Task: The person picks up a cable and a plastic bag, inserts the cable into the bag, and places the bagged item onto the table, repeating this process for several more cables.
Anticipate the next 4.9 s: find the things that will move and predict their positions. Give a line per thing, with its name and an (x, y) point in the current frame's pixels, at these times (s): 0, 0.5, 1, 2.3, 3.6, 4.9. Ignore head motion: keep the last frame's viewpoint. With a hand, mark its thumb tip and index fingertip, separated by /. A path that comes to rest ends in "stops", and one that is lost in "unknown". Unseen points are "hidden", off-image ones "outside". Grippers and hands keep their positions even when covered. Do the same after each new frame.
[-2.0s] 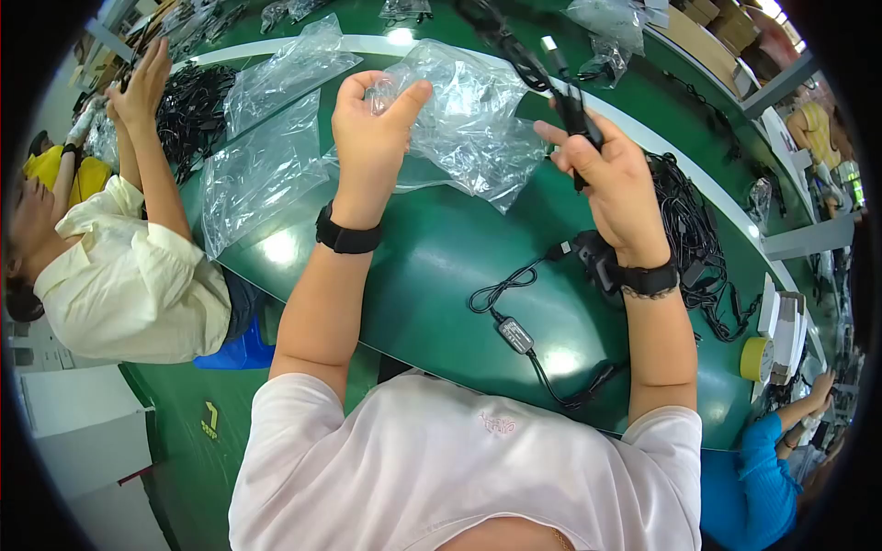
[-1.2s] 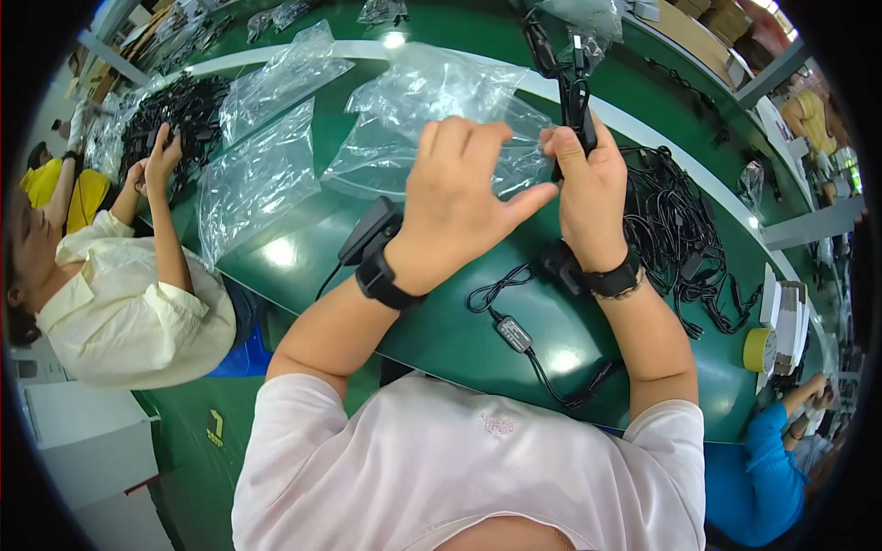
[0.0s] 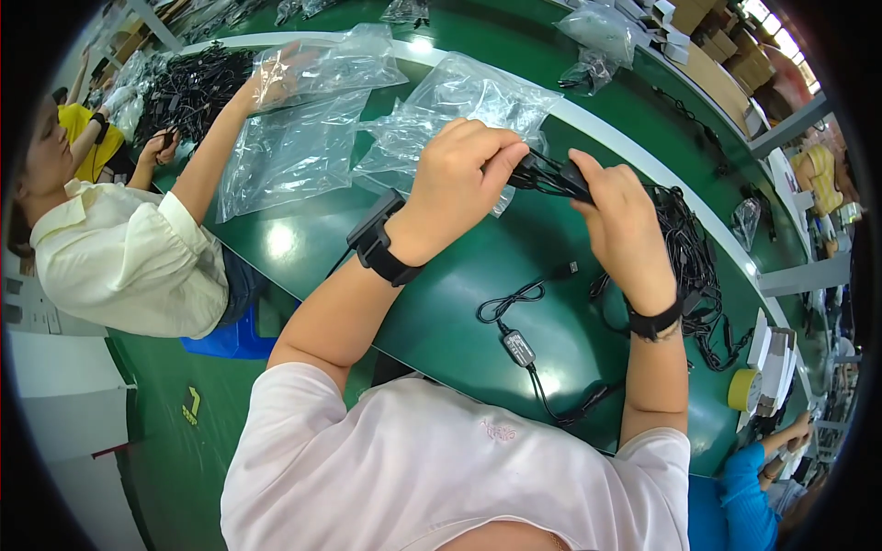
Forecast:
black USB cable bundle: (554, 176) (571, 170) (599, 140) (602, 254) (612, 223) (602, 45)
small clear plastic bag: (493, 138) (505, 135) (478, 110) (577, 225) (626, 218) (603, 43)
black USB cable bundle: (692, 120) (692, 120) (692, 120) (692, 120) (692, 120) (647, 79)
large clear zip bag of small bags: (448, 124) (448, 124) (448, 124) (448, 124) (448, 124) (489, 77)
left hand: (518, 149)/(514, 145) (545, 175)/(544, 165) (526, 143)/(532, 141) (589, 223)/(603, 223) (561, 217)/(577, 173) (493, 166)/(500, 114)
right hand: (587, 203)/(578, 152) (565, 186)/(566, 155) (618, 170)/(604, 174) (568, 233)/(569, 208) (674, 244)/(660, 156) (654, 101)/(671, 81)

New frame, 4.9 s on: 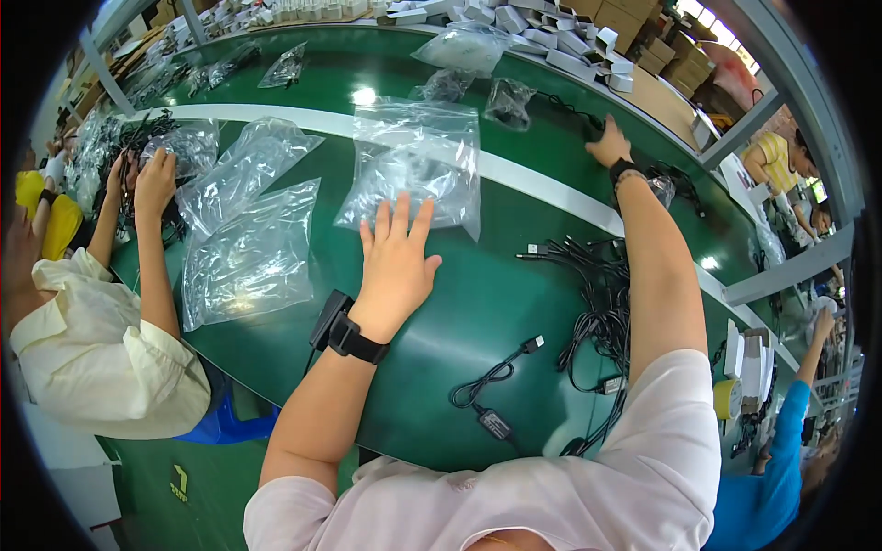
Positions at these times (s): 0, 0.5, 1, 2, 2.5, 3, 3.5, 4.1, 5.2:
black USB cable bundle: (582, 118) (670, 131) (680, 196) (528, 276) (534, 276) (499, 297) (518, 321) (537, 336) (493, 203)
large clear zip bag of small bags: (413, 165) (423, 283) (423, 283) (423, 283) (423, 283) (423, 283) (423, 283) (423, 283) (457, 278)
left hand: (430, 252)/(429, 201) (326, 216)/(332, 219) (590, 243)/(579, 198) (504, 194)/(518, 218) (495, 179)/(511, 210) (502, 209)/(514, 215) (584, 330)/(567, 269) (598, 378)/(571, 243) (441, 338)/(450, 330)
right hand: (590, 141)/(606, 115) (692, 101)/(682, 104) (723, 160)/(675, 157) (562, 303)/(552, 293) (612, 274)/(617, 246) (560, 330)/(535, 327) (565, 352)/(577, 297) (579, 347)/(570, 326) (533, 240)/(521, 234)

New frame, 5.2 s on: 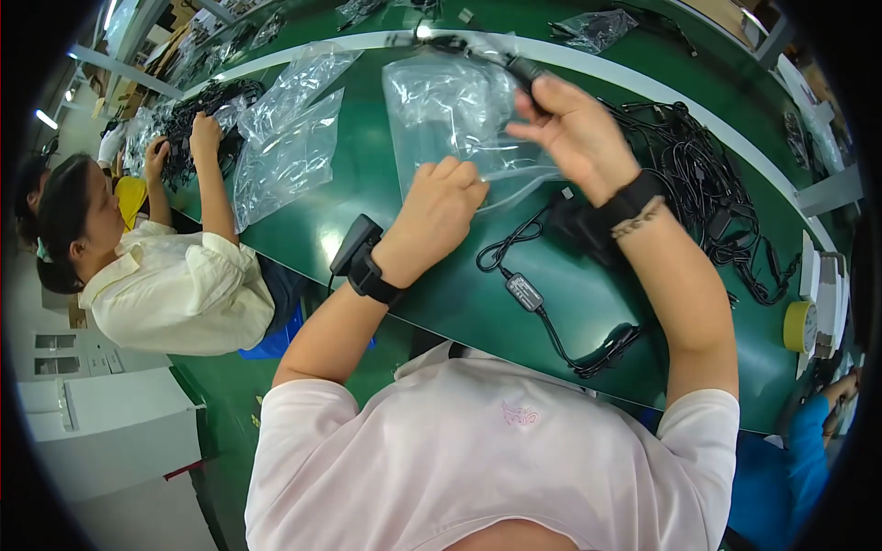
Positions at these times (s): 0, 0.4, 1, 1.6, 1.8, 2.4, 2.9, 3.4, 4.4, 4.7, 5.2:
black USB cable bundle: (499, 61) (496, 91) (503, 68) (494, 82) (491, 79) outside (530, 11) (475, 76) (553, 72) (557, 93) (562, 51)
small clear plastic bag: hidden hidden hidden (450, 161) (424, 201) (441, 26) (494, 120) (489, 116) (475, 79) (467, 73) (459, 79)
large clear zip bag of small bags: (462, 124) (473, 94) (474, 94) (463, 112) (370, 104) stops
left hand: (465, 196)/(474, 188) (447, 163)/(446, 139) (486, 136)/(473, 91) (469, 198)/(453, 199) (404, 237)/(389, 247) outside/(351, 10) (409, 56)/(431, 62) (407, 69)/(409, 59) (455, 93)/(447, 92) (449, 89)/(439, 90) (459, 92)/(449, 86)
right hand: (541, 85)/(530, 82) (536, 112)/(531, 114) (545, 97)/(533, 89) (536, 105)/(525, 97) (535, 102)/(520, 94) (625, 36)/(589, 25) (594, 50)/(564, 44) (558, 73)/(532, 50) (603, 69)/(585, 44) (616, 69)/(598, 48) (635, 56)/(629, 23)

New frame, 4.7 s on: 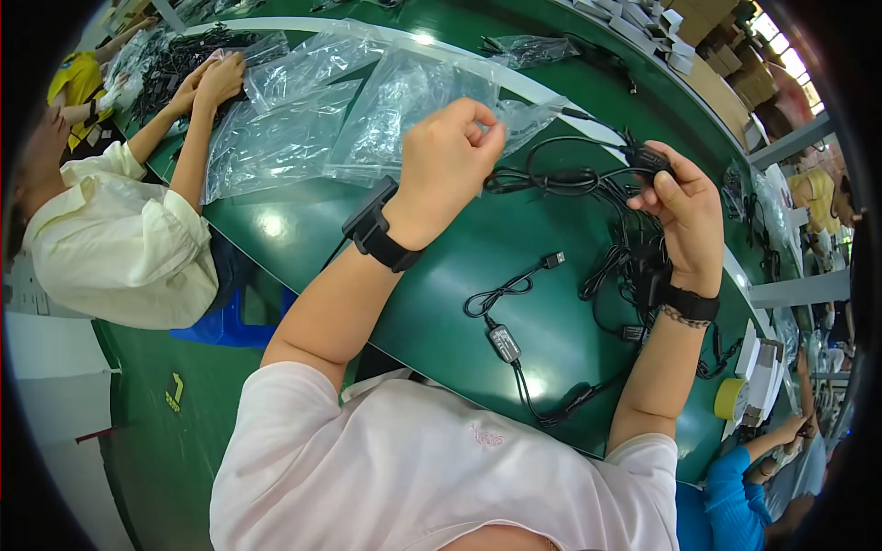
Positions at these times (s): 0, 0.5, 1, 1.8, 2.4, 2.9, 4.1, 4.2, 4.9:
black USB cable bundle: (595, 171) (623, 141) (622, 157) (623, 159) (586, 175) (584, 173) (591, 188) (598, 187) (599, 175)
small clear plastic bag: (521, 121) (510, 124) (521, 124) (542, 130) (522, 133) (522, 127) (522, 128) (529, 114) (546, 142)
left hand: (497, 131)/(486, 127) (505, 137)/(497, 127) (500, 129)/(497, 123) (521, 145)/(515, 139) (535, 140)/(530, 132) (540, 141)/(538, 136) (542, 130)/(549, 95) (552, 139)/(561, 102) (557, 113)/(534, 47)
right hand: (658, 173)/(645, 145) (685, 174)/(690, 143) (685, 190)/(693, 158) (674, 199)/(680, 166) (631, 204)/(624, 176) (626, 207)/(618, 177) (653, 234)/(645, 215) (651, 232)/(643, 211) (633, 212)/(628, 191)

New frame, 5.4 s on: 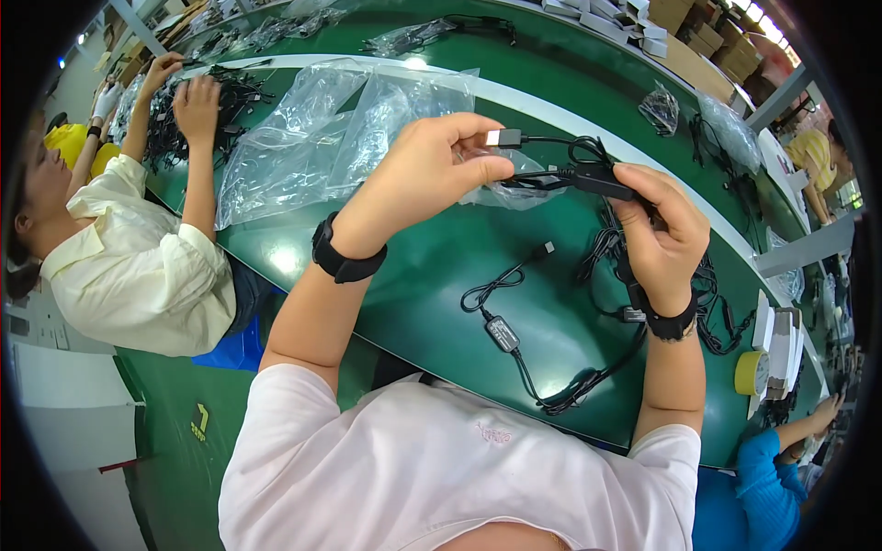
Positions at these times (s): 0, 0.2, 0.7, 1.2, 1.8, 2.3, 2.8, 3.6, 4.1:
black USB cable bundle: (568, 171) (565, 190) (561, 194) (581, 162) (563, 183) (518, 186) (547, 47) (471, 51) (471, 51)
small clear plastic bag: (513, 182) (506, 185) (524, 182) (554, 146) (547, 176) (514, 186) (542, 36) (475, 44) (475, 44)
black USB cable bundle: (710, 145) (710, 145) (710, 145) (710, 145) (710, 145) (710, 145) (685, 115) (675, 104) outside
left hand: (501, 163)/(497, 147) (494, 167)/(488, 157) (515, 153)/(508, 153) (544, 157)/(542, 143) (556, 142)/(565, 130) (509, 104)/(517, 95) (422, 132)/(426, 124) (425, 148)/(433, 135) (488, 90)/(430, 20)
right hand: (621, 194)/(622, 169) (625, 206)/(622, 183) (609, 218)/(589, 195) (609, 175)/(601, 151) (556, 172)/(557, 128) (580, 174)/(580, 157) (583, 6)/(585, 1) (673, 116)/(675, 119) (757, 25)/outside

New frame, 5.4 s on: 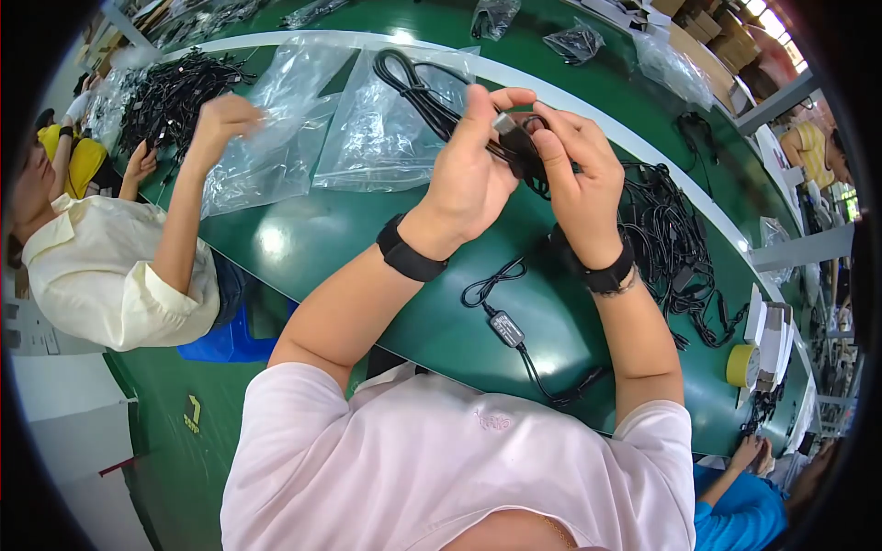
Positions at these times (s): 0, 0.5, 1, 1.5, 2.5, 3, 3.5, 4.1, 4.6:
black USB cable bundle: (475, 121) (472, 103) (632, 91) (488, 125) (484, 120) (591, 44) (614, 80) (617, 64) (582, 137)
small clear plastic bag: hidden hidden hidden hidden (262, 133) (517, 126) (562, 127) (515, 111) (501, 101)
large clear zip bag of small bags: (393, 121) (393, 121) (393, 121) (447, 154) (446, 144) (443, 134) stops
left hand: (495, 97)/(527, 96) (523, 116)/(529, 114) (376, 184)/(378, 154) (394, 195)/(370, 194) (156, 58)/(197, 49) (462, 24)/(469, 50) (532, 175)/(552, 126) (513, 148)/(489, 144) (508, 120)/(482, 124)
right hand: (540, 138)/(537, 111) (506, 160)/(504, 126) (635, 110)/(604, 88) (487, 133)/(474, 138) (491, 133)/(478, 137) (581, 109)/(548, 79) (612, 90)/(596, 78) (609, 91)/(599, 75) (629, 180)/(623, 147)

